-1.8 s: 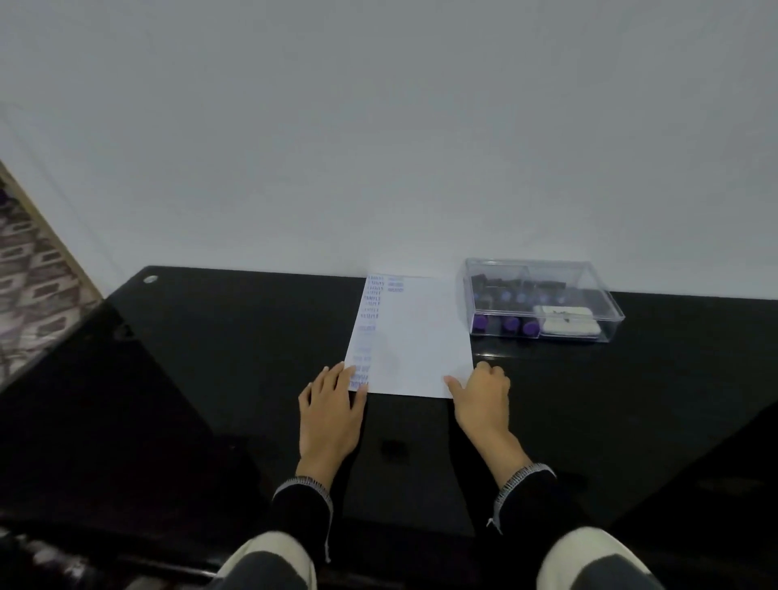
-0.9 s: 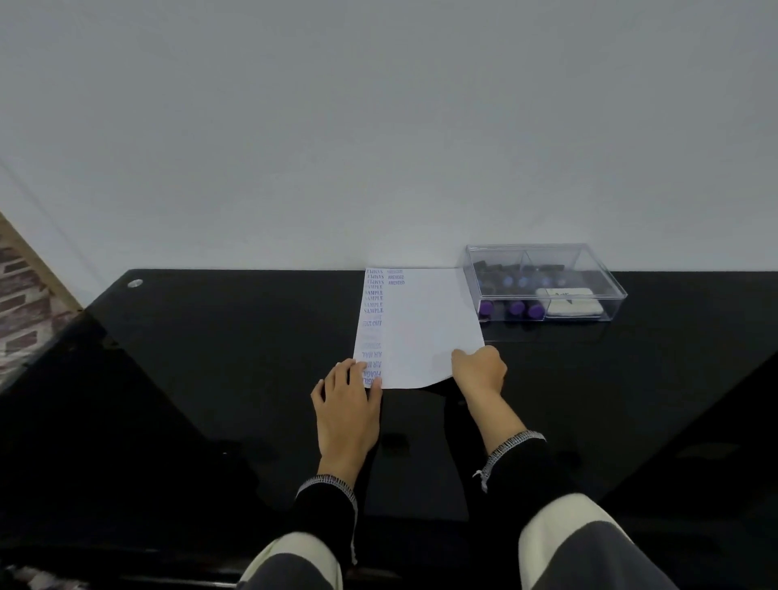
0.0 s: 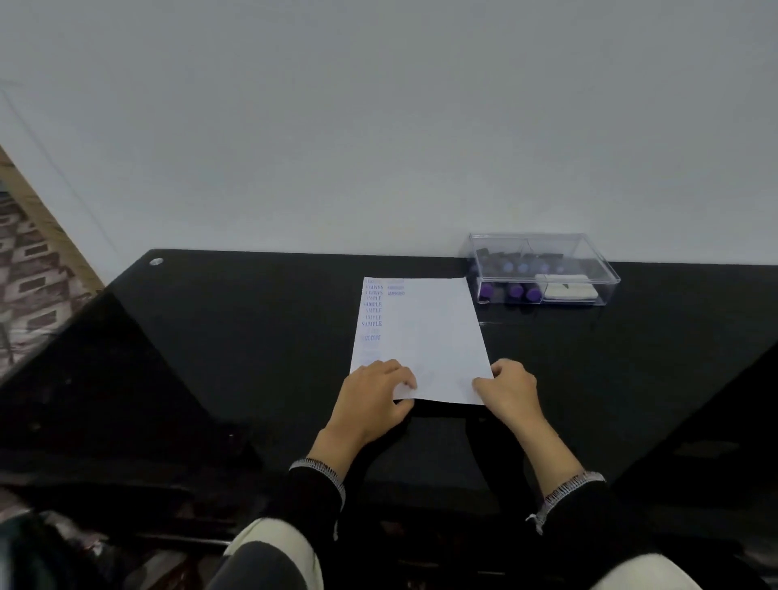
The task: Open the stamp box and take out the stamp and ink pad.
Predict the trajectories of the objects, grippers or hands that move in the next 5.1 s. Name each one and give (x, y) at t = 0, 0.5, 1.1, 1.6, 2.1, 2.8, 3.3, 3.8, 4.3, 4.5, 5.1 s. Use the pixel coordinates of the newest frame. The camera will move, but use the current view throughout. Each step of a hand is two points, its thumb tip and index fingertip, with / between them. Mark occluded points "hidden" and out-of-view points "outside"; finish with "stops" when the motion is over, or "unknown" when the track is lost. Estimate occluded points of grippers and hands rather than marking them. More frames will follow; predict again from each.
white stamped paper sheets: (419, 338) (424, 374) stops
clear plastic stamp box: (541, 279) (541, 279) (541, 278) (539, 290) (548, 323) (569, 363) (569, 363) (569, 363) (569, 363) (568, 358) (565, 334)
clear plastic box lid: (541, 257) (541, 257) (545, 256) (541, 266) (553, 298) (588, 330) (548, 280) (529, 280) stops
blue ink pad with white lid: (568, 288) (568, 288) (573, 288) (582, 292) (599, 329) (640, 385) (640, 385) (640, 385) (640, 385) (634, 391) (618, 355)
black stamp with purple cap: (534, 293) (534, 293) (543, 292) hidden hidden hidden hidden hidden (596, 375) stops
left hand: (410, 394)/(414, 384) (453, 355)/(445, 362) (493, 286)/(493, 278) (426, 316)/(412, 302) (407, 351)/(375, 330) (404, 370)/(374, 346) stops
right hand: (482, 380)/(484, 381) (551, 381)/(554, 365) (562, 380)/(564, 368) (532, 311)/(541, 283) (520, 334)/(534, 324) (580, 367)/(557, 352) (535, 287)/(516, 283) (512, 300)/(505, 293) (531, 305)/(526, 291) (533, 347)/(546, 332) (527, 316)/(536, 305)

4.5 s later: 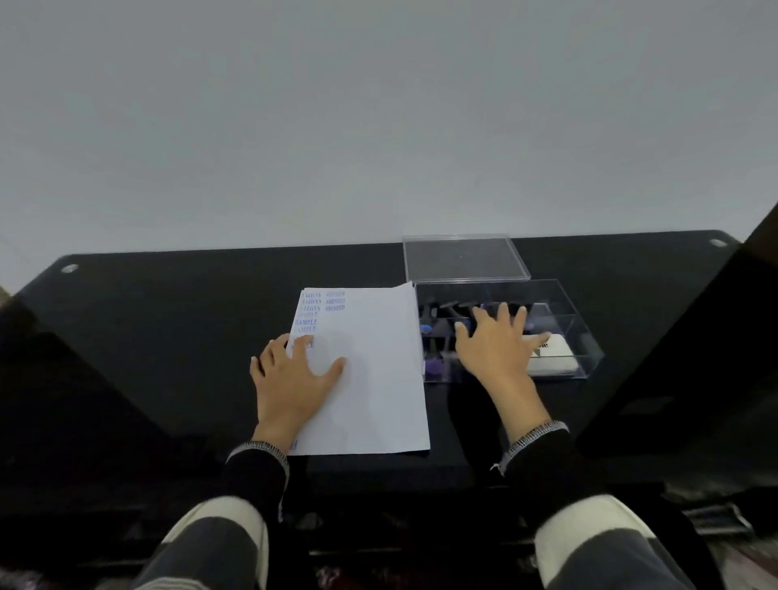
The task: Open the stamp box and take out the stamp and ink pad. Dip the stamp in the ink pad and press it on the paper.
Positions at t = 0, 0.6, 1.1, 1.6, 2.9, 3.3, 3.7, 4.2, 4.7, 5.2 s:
clear plastic stamp box: (503, 331) (498, 307) stops
blue ink pad with white lid: (551, 354) (539, 321) (513, 325) (509, 322) (436, 351) (491, 384) (515, 391) (490, 388) stops
black stamp with purple cap: (496, 339) (496, 339) (496, 339) (496, 339) (496, 339) (496, 339) (496, 339) (496, 339) (484, 327) (487, 292)
left hand: (342, 358)/(311, 342) (341, 357)/(311, 337) (341, 359)/(311, 340) (342, 358)/(313, 340) (412, 351)/(398, 318) (470, 423)/(446, 346) (503, 435)/(477, 351) (430, 361)/(419, 346) (312, 353)/(285, 341) (314, 358)/(293, 345)
right hand: (464, 322)/(478, 306) (459, 293)/(469, 281) (510, 303)/(535, 294) (519, 294)/(546, 273) (467, 326)/(443, 334) (533, 336)/(511, 361) (548, 347)/(539, 372) (519, 333)/(513, 330) (485, 311)/(498, 296) (473, 289)/(482, 289)

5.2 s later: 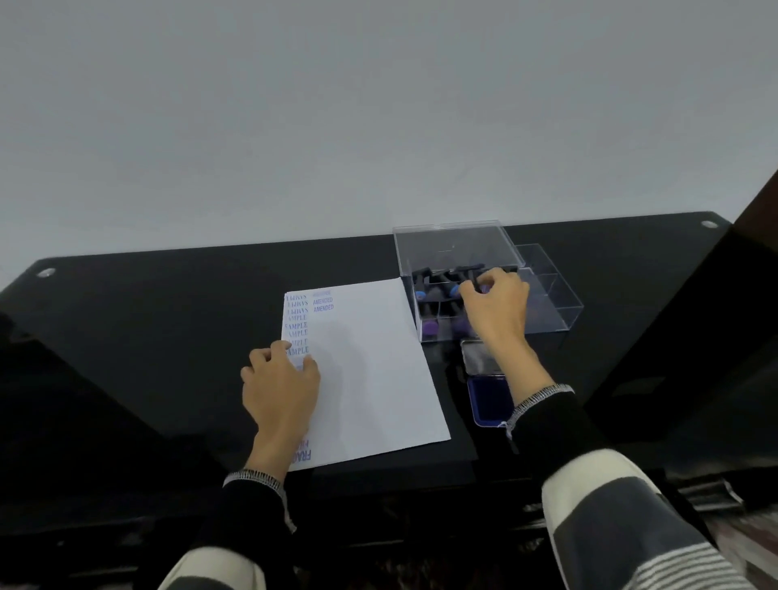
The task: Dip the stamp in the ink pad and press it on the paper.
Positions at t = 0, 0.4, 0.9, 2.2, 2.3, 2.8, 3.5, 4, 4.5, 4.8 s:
white stamped paper sheets: (357, 366) (353, 375) (351, 377) (354, 376) (354, 376) (355, 375) (352, 389) stops
black stamp with purple cap: (483, 287) (515, 338) (496, 363) hidden hidden hidden (381, 323) (321, 314) (311, 319) (311, 320)
left hand: (306, 357)/(284, 345) (293, 361)/(280, 340) (292, 365)/(282, 340) (289, 358)/(280, 337) (288, 358)/(280, 336) (288, 360)/(281, 339) (287, 376)/(277, 348) (283, 352)/(276, 333) (288, 351)/(285, 328) (289, 353)/(291, 328)
right hand: (467, 281)/(476, 281) (492, 329)/(504, 351) (497, 360)/(501, 371) (503, 368)/(495, 370) (503, 370)/(495, 374) (501, 364)/(494, 365) (371, 330)/(381, 329) (311, 314)/(324, 312) (301, 322)/(310, 312) (301, 326)/(308, 312)

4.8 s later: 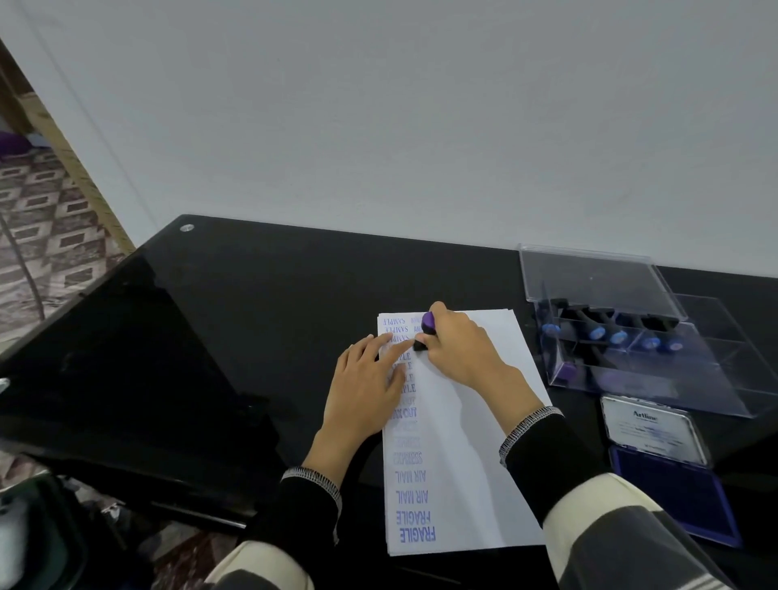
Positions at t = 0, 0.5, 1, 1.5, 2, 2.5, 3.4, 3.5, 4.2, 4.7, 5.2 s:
black stamp with purple cap: (427, 330) (425, 331) (425, 331) (426, 333) (465, 310) (472, 313) (770, 491) (759, 492) (695, 481) (709, 484) (702, 483)
left hand: (402, 361)/(406, 334) (403, 361)/(406, 336) (402, 359)/(383, 328) (403, 358)/(381, 326) (401, 359)/(381, 326) (400, 358)/(382, 328) (648, 520)/(612, 426) (648, 526)/(608, 429) (557, 420)/(565, 401) (402, 369)/(399, 347) (399, 375)/(379, 350)
right hand: (419, 335)/(429, 322) (415, 338)/(425, 321) (416, 337)/(428, 323) (415, 342)/(426, 324) (457, 304)/(462, 311) (463, 306)/(469, 319) (742, 453)/(776, 517) (740, 461)/(765, 517) (697, 488)/(712, 508) (711, 470)/(714, 491) (704, 472)/(710, 489)

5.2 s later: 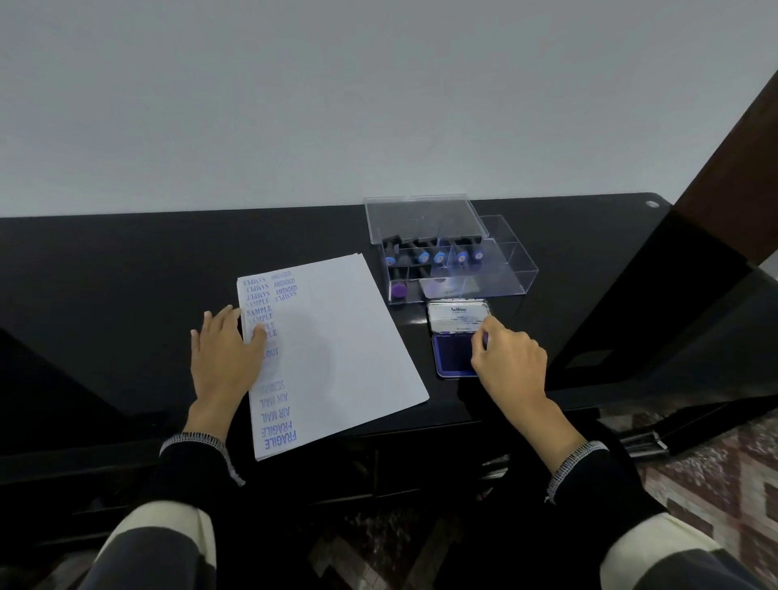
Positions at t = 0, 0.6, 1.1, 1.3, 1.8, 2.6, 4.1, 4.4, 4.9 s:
black stamp with purple cap: (485, 339) (486, 344) (483, 330) (487, 339) (359, 277) (287, 287) stops
left hand: (258, 325)/(238, 309) (260, 326)/(235, 308) (260, 326)/(235, 308) (260, 325)/(236, 308) (255, 324)/(242, 308) (254, 324)/(260, 298) (253, 320)/(240, 298) stops
right hand: (484, 331)/(490, 342) (484, 348)/(490, 354) (483, 323)/(486, 334) (486, 329)/(491, 340) (350, 279)/(361, 281) (276, 291)/(287, 285) stops

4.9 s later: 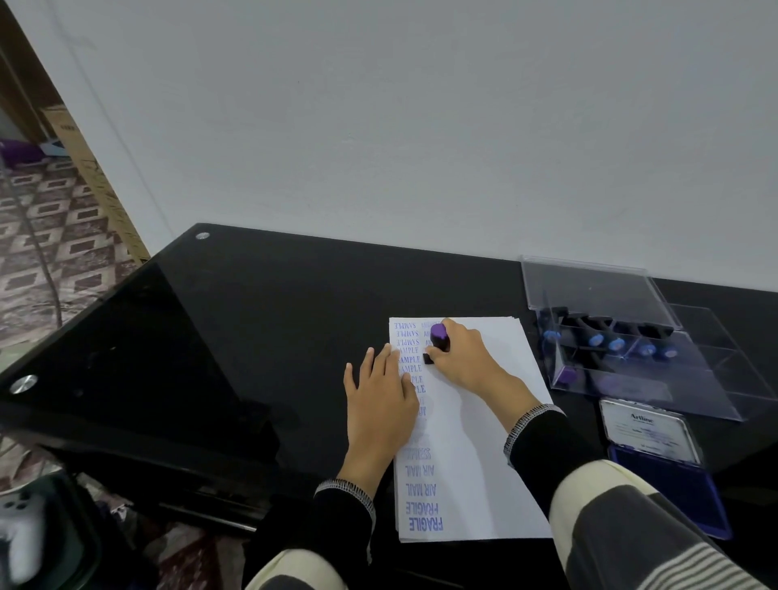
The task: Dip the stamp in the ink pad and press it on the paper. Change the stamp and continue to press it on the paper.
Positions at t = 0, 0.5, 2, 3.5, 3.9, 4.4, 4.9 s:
black stamp with purple cap: (438, 341) (440, 343) (439, 343) (510, 358) (642, 397) (719, 392) (657, 331)
left hand: (404, 370)/(393, 343) (405, 370)/(393, 342) (404, 370)/(393, 342) (404, 371)/(402, 351) (423, 376)/(427, 364) (561, 389)/(566, 353) (558, 391)/(564, 347)
right hand: (426, 345)/(434, 336) (427, 345)/(435, 337) (426, 346)/(435, 339) (499, 362)/(502, 352) (622, 392)/(643, 391) (698, 385)/(723, 375) (638, 340)/(645, 311)

